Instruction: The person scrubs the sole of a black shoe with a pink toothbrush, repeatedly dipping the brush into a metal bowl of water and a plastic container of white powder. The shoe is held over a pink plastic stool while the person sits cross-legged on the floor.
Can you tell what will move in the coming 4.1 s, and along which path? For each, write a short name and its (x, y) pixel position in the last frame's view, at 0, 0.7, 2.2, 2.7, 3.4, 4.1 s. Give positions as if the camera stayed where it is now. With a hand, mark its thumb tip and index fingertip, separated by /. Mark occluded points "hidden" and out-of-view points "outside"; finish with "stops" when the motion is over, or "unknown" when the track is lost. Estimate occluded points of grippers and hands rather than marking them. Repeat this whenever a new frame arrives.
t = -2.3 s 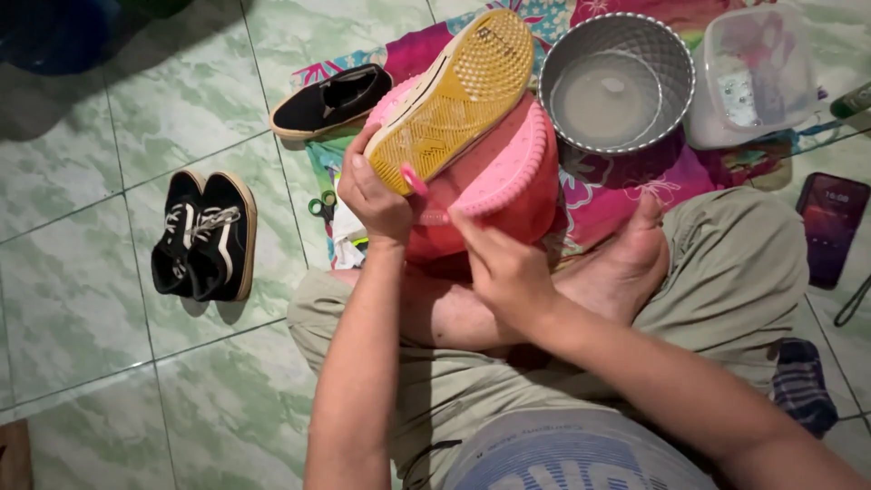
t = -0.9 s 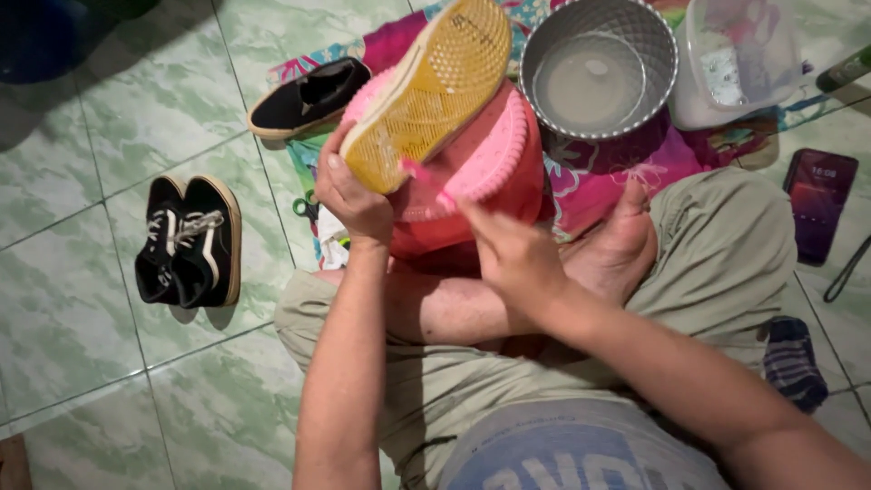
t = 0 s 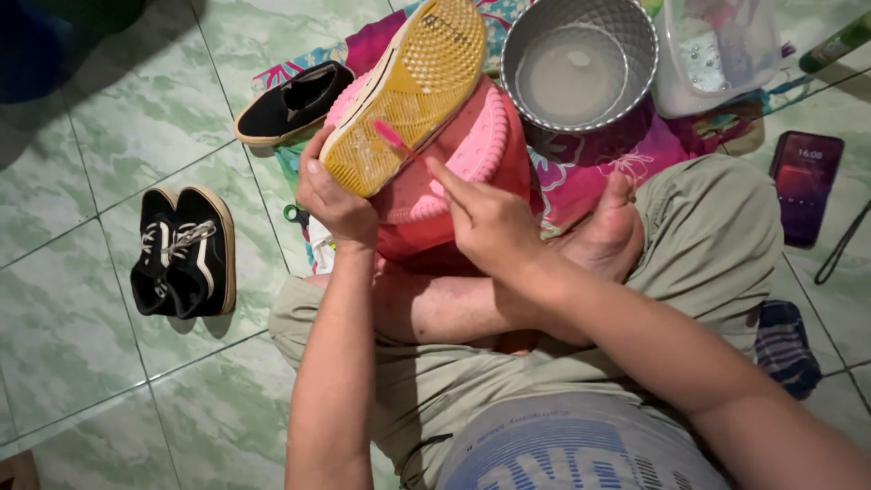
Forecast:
pink toothbrush: (412, 155) (441, 172) (489, 136) (438, 170) (416, 144) (425, 161)
right hand: (451, 195)/(428, 165) (478, 213)/(456, 188) (520, 181)/(506, 148) (480, 200)/(456, 174) (453, 187)/(428, 154) (448, 208)/(430, 162)

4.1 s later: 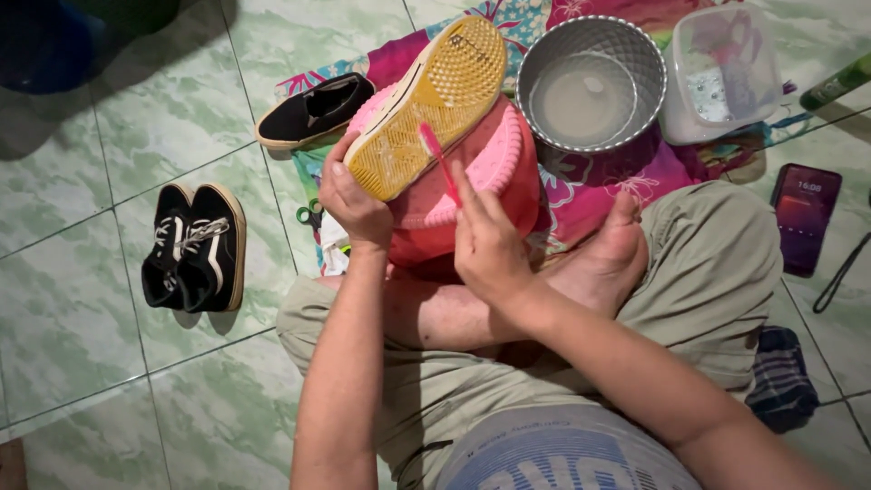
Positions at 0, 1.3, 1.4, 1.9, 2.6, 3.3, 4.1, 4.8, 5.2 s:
pink toothbrush: (444, 166) (452, 170) (452, 147) (463, 131) (457, 66) (472, 113) (458, 119) (482, 43) (457, 70)
left hand: (333, 167)/(353, 135) (333, 165)/(354, 134) (334, 165)/(353, 135) (351, 159)/(353, 134) stops
right hand: (463, 213)/(449, 167) (480, 219)/(457, 182) (476, 196)/(454, 156) (490, 178)/(467, 140) (488, 124)/(453, 73) (496, 168)/(478, 119) (487, 163)/(460, 124) (514, 86)/(466, 41) (506, 98)/(452, 75)

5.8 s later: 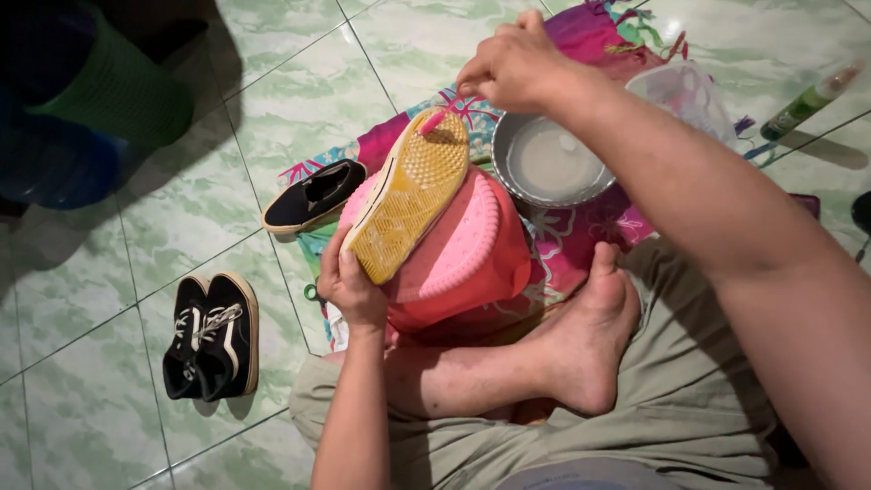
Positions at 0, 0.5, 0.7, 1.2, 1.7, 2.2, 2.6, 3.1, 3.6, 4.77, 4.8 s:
pink toothbrush: (450, 108) (461, 84) (448, 94) (454, 95) (427, 143) (446, 158) (474, 157) (474, 108) (496, 186) (407, 224) (407, 219)
left hand: (344, 252)/(348, 229) (354, 255)/(354, 234) (356, 257)/(354, 236) (354, 258)/(354, 236) (353, 254)/(353, 232) (349, 253)/(353, 228) (350, 249)/(352, 225) (349, 251)/(352, 227) (346, 248)/(349, 224) (323, 255)/(346, 226) (323, 255)/(345, 225)
right hand: (462, 88)/(457, 94) (472, 61)/(466, 65) (453, 79)/(454, 76) (460, 78)/(466, 75) (436, 122)/(441, 127) (463, 151)/(471, 150) (490, 156)/(497, 154) (485, 119)/(490, 119) (507, 190)/(509, 194) (421, 229)/(429, 225) (422, 221)/(431, 216)

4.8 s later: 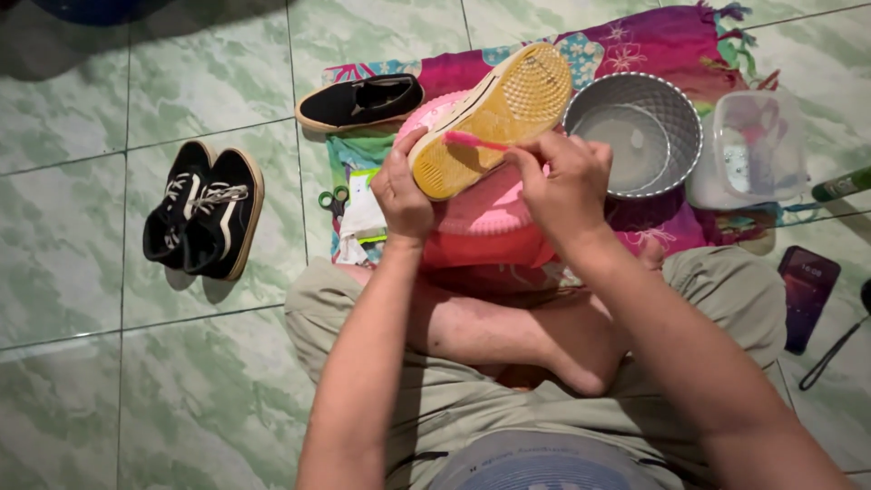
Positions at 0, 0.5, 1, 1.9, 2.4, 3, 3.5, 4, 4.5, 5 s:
pink toothbrush: (489, 146) (473, 185) (448, 212) (465, 168) (450, 183) (441, 183) (449, 194) (470, 194) (480, 183) (471, 198)
right hand: (503, 153)/(515, 151) (495, 214)/(477, 181) (477, 242)/(451, 220) (497, 213)/(474, 175) (491, 226)/(454, 184) (483, 219)/(449, 185) (486, 240)/(452, 198) (497, 229)/(476, 198) (506, 224)/(488, 192) (501, 232)/(484, 202)

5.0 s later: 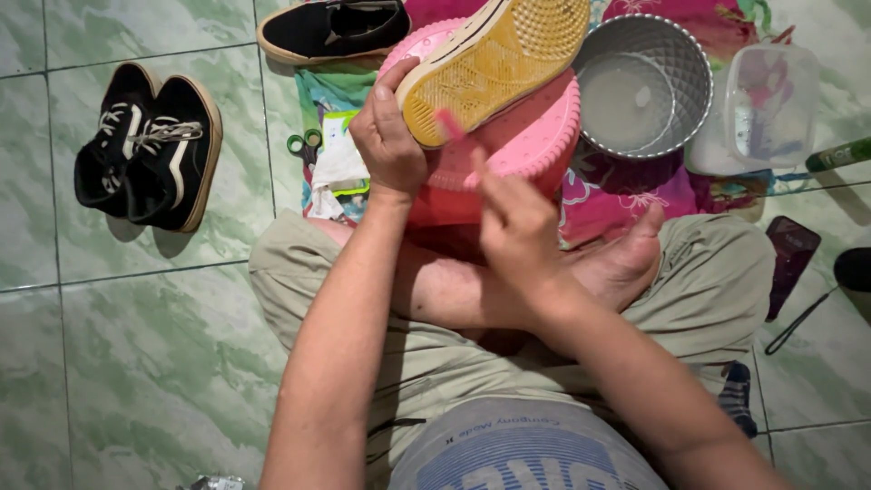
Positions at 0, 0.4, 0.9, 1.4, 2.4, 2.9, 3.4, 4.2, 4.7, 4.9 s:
pink toothbrush: (467, 148) (471, 143) (494, 109) (448, 152) (590, 84) (547, 74) (529, 51) (454, 110) (444, 124) (442, 111)
right hand: (496, 190)/(482, 154) (497, 191)/(477, 150) (502, 156)/(509, 109) (476, 193)/(466, 164) (593, 128)/(595, 103) (551, 119)/(555, 90) (545, 105)/(535, 68) (490, 162)/(472, 127) (482, 172)/(460, 133) (476, 167)/(454, 128)

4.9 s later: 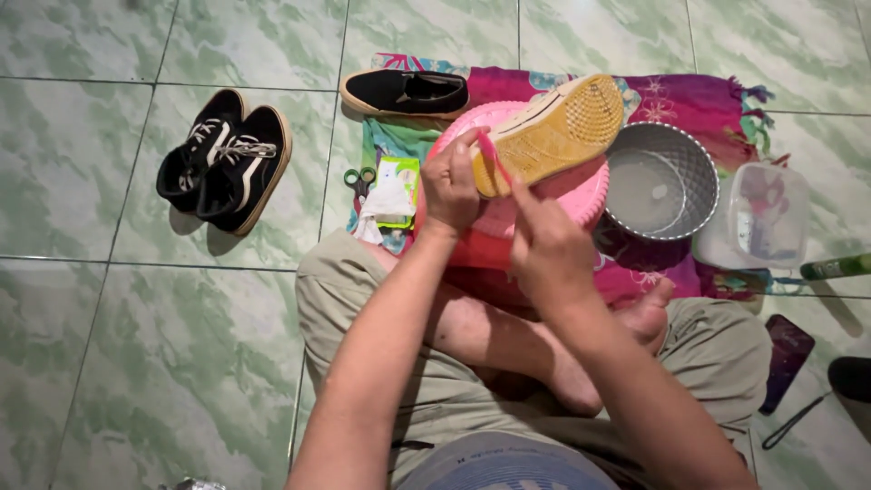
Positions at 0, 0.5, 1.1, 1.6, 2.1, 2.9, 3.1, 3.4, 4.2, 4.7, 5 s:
pink toothbrush: (502, 167) (486, 181) (523, 195) (590, 175) (517, 180) (556, 185) (556, 170) (570, 158) (574, 172) (557, 156) (557, 141)
left hand: (457, 145)/(485, 130) (455, 145)/(487, 129) (456, 147)/(486, 130) (455, 148)/(486, 130) (453, 145)/(483, 128) (475, 146)/(484, 127) stops
right hand: (522, 217)/(511, 182) (512, 232)/(499, 199) (543, 240)/(531, 209) (588, 214)/(592, 187) (528, 223)/(527, 194) (549, 225)/(557, 188) (552, 217)/(558, 181) (568, 204)/(574, 165) (572, 221)/(573, 186) (563, 219)/(554, 179) (561, 213)/(550, 169)

